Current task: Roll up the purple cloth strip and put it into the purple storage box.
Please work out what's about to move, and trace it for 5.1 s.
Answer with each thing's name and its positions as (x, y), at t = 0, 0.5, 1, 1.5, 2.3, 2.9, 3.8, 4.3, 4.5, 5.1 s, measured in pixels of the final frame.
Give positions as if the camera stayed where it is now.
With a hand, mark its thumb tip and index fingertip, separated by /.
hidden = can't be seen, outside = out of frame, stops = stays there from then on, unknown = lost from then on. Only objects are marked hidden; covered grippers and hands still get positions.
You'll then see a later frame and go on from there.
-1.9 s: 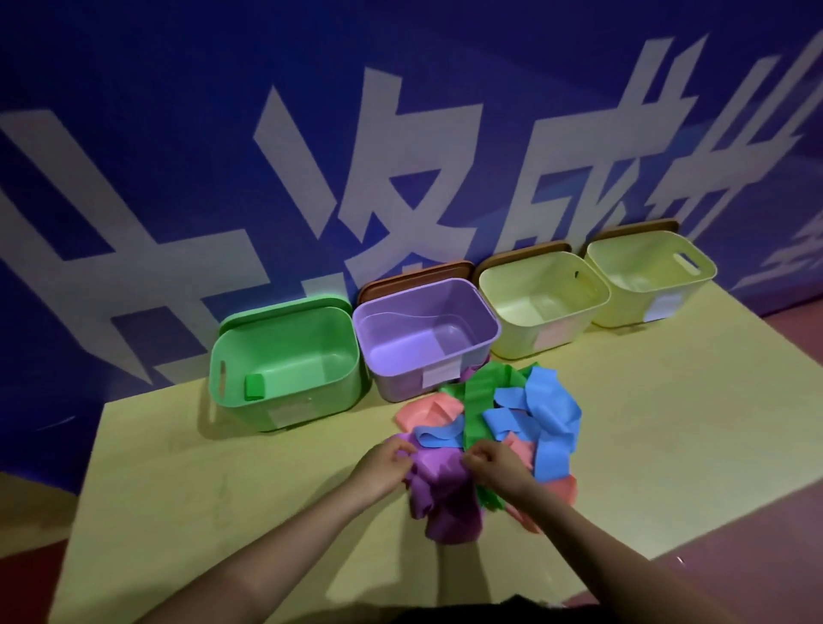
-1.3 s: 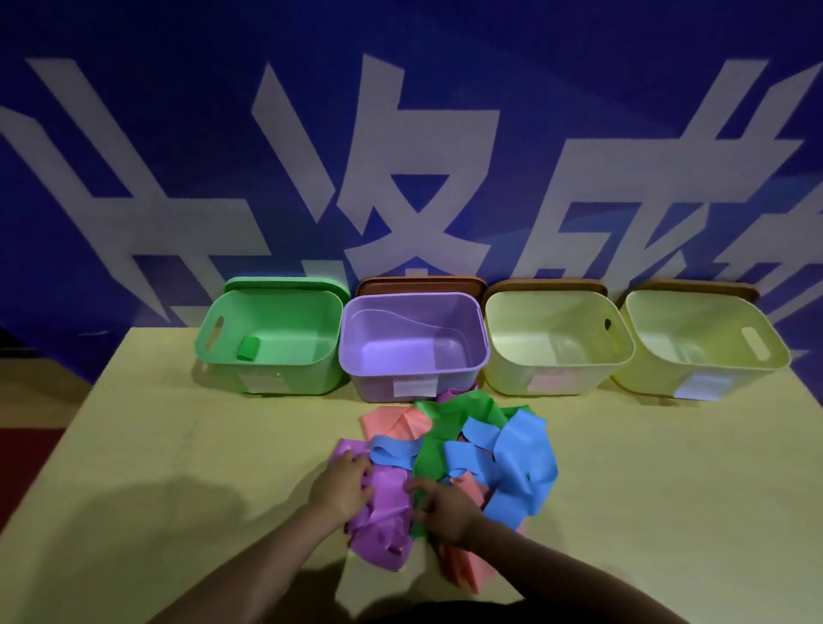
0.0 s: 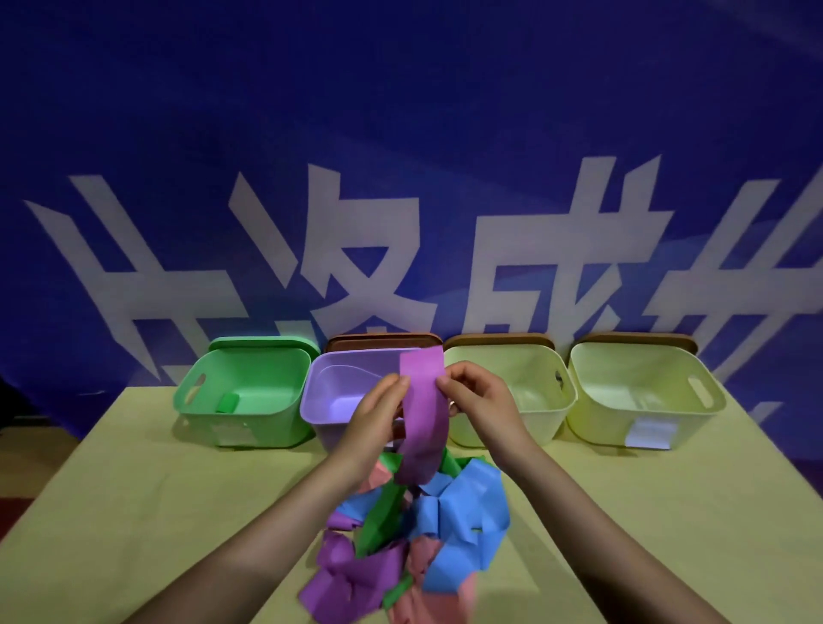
purple cloth strip: (423, 409) (444, 414) (434, 442) (438, 395) (374, 411) (401, 415) (465, 458) (488, 426) (488, 436) (484, 454)
left hand: (406, 379)/(420, 390) (427, 363)/(447, 362) (416, 351)/(435, 356) (421, 342)/(437, 349) (297, 334)/(300, 336) (367, 330)/(392, 339) (476, 380)/(493, 374) (491, 385)/(512, 395) (491, 392)/(512, 401) (483, 400)/(502, 398)
right hand: (437, 380)/(439, 387) (451, 368)/(454, 391) (440, 376)/(452, 410) (440, 365)/(432, 388) (430, 465)/(441, 481) (474, 498)/(468, 486) (483, 395)/(490, 403) (506, 356)/(507, 375) (509, 365)/(509, 380) (498, 368)/(489, 363)

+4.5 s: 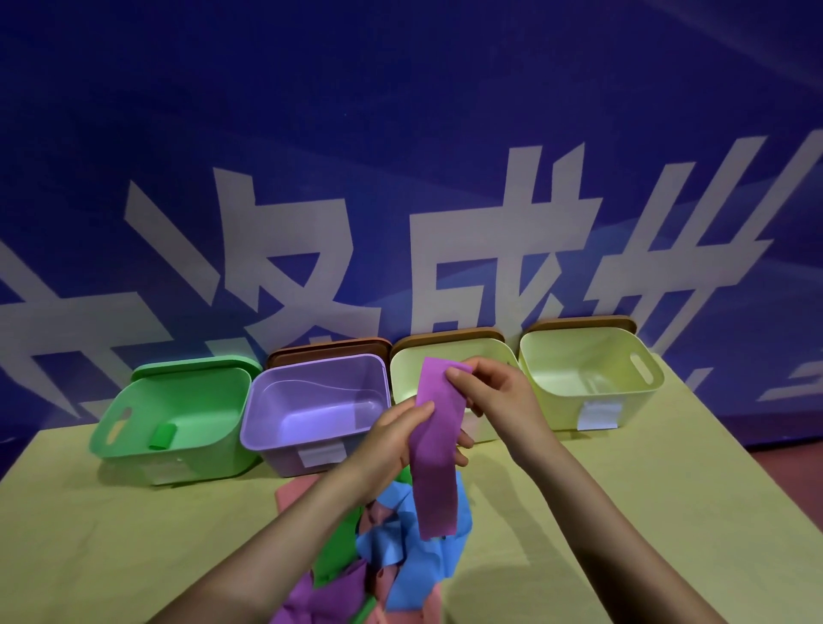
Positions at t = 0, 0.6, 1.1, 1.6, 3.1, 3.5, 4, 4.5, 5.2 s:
purple cloth strip: (437, 445) (432, 466) (426, 446) (430, 465) (430, 448) (433, 446) (428, 445) stops
left hand: (433, 402)/(456, 409) (425, 412)/(445, 407) (416, 399)/(435, 397) (406, 391)/(437, 401) (422, 392)/(437, 394) (423, 388)/(442, 393) (432, 381)/(435, 402) (422, 398)/(437, 409) (408, 400)/(429, 396)
right hand: (450, 371)/(451, 387) (438, 376)/(427, 373) (430, 392)/(422, 380) (451, 407)/(422, 392) (450, 383)/(442, 406) (443, 389)/(440, 401) (442, 394)/(445, 406) (434, 394)/(428, 391) (453, 392)/(424, 374)

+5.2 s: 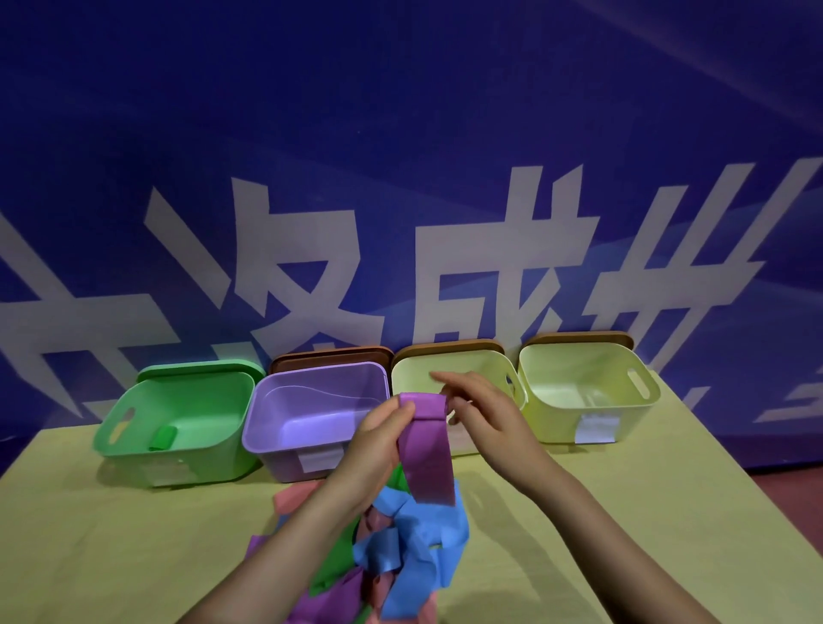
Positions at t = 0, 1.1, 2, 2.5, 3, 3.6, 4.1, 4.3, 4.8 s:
purple cloth strip: (426, 445) (421, 449) (422, 469) (428, 456) (424, 455) (411, 467) (425, 463) (429, 448) (437, 445)
left hand: (410, 403)/(431, 400) (416, 392)/(431, 401) (415, 399)/(434, 408) (423, 411)/(436, 416) (430, 402)/(440, 410) (399, 418)/(426, 430) (412, 420)/(436, 424) (419, 416)/(437, 416) (428, 413)/(421, 433)
right hand: (454, 396)/(427, 378) (435, 399)/(433, 410) (445, 414)/(425, 401) (436, 424)/(437, 432) (431, 415)/(447, 435) (426, 425)/(409, 394) (451, 435)/(421, 419) (437, 427)/(439, 397) (441, 422)/(447, 437)

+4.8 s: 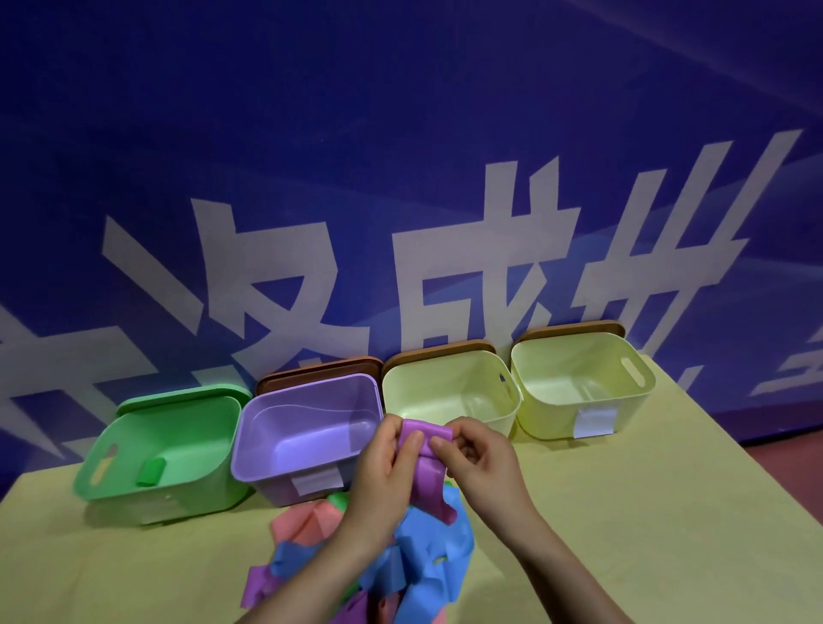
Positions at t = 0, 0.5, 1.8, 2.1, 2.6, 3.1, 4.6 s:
purple cloth strip: (430, 463) (431, 472) (423, 505) (424, 508) (421, 508) (427, 483) (428, 460)
left hand: (419, 430)/(412, 451) (438, 435)/(442, 450) (408, 462)/(425, 464) (409, 466)/(425, 471) (413, 449)/(424, 465) (403, 434)/(436, 447) (419, 438)/(434, 444)
right hand: (431, 439)/(439, 454) (443, 440)/(439, 442) (428, 460)/(423, 479) (425, 465)/(427, 484) (426, 459)/(423, 484) (435, 453)/(423, 455) (437, 440)/(433, 453)

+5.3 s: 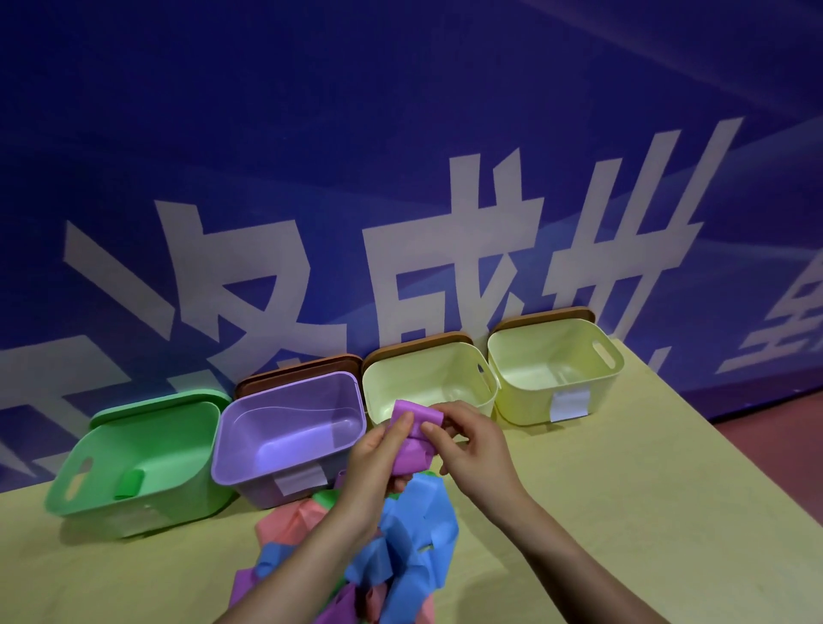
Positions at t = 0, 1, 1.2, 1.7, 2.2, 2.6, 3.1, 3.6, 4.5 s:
purple cloth strip: (415, 435) (407, 441) (399, 441) (341, 452) (296, 495) (229, 514) (198, 464) (233, 420) (263, 454)
left hand: (411, 416)/(423, 426) (404, 441)/(416, 428) (398, 441)/(408, 427) (338, 454)/(339, 442) (298, 498)/(293, 501) (221, 520)/(218, 516) (184, 473)/(192, 452) (222, 422)/(228, 426) (220, 430)/(222, 421)
right hand: (426, 423)/(417, 420) (422, 438)/(417, 414) (410, 439)/(398, 437) (350, 443)/(342, 438) (314, 482)/(302, 509) (238, 500)/(241, 525) (208, 459)/(210, 449) (243, 419)/(241, 422) (270, 439)/(286, 449)

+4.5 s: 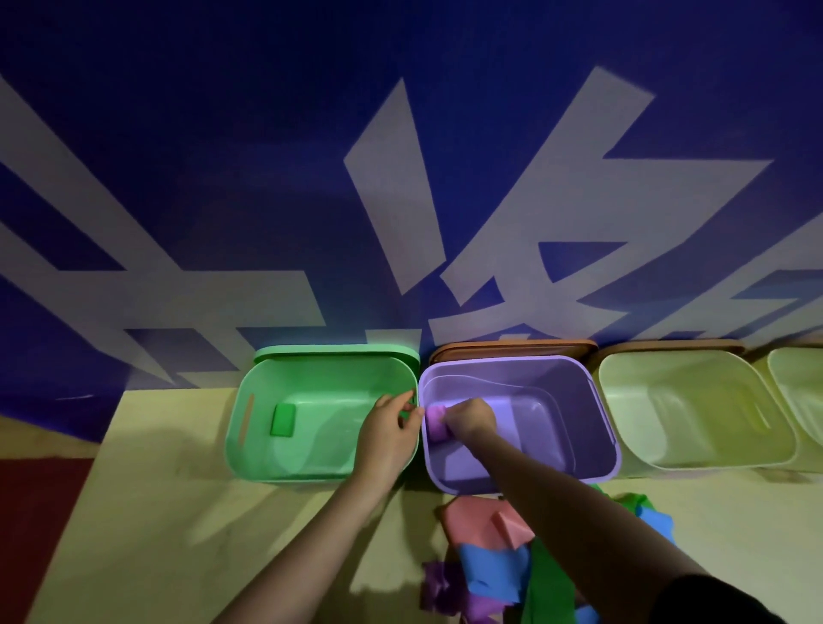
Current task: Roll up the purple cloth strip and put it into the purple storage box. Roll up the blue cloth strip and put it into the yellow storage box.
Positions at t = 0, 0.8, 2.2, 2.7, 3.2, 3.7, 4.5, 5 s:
blue cloth strip: (595, 598) (595, 598) (595, 598) (595, 598) (601, 586) (607, 594) (658, 594) (818, 616)
left hand: (419, 404)/(411, 386) (419, 404)/(412, 388) (477, 488)/(490, 475) (530, 604)/(526, 585) (552, 561)/(534, 553) (537, 569)/(554, 576) (516, 571)/(529, 588) (728, 587)/(719, 552)
right hand: (447, 408)/(458, 419) (446, 411)/(454, 417) (545, 499)/(527, 504) (636, 600)/(637, 621) (620, 615)/(602, 571) (635, 609)/(622, 580) (689, 587)/(679, 581) outside

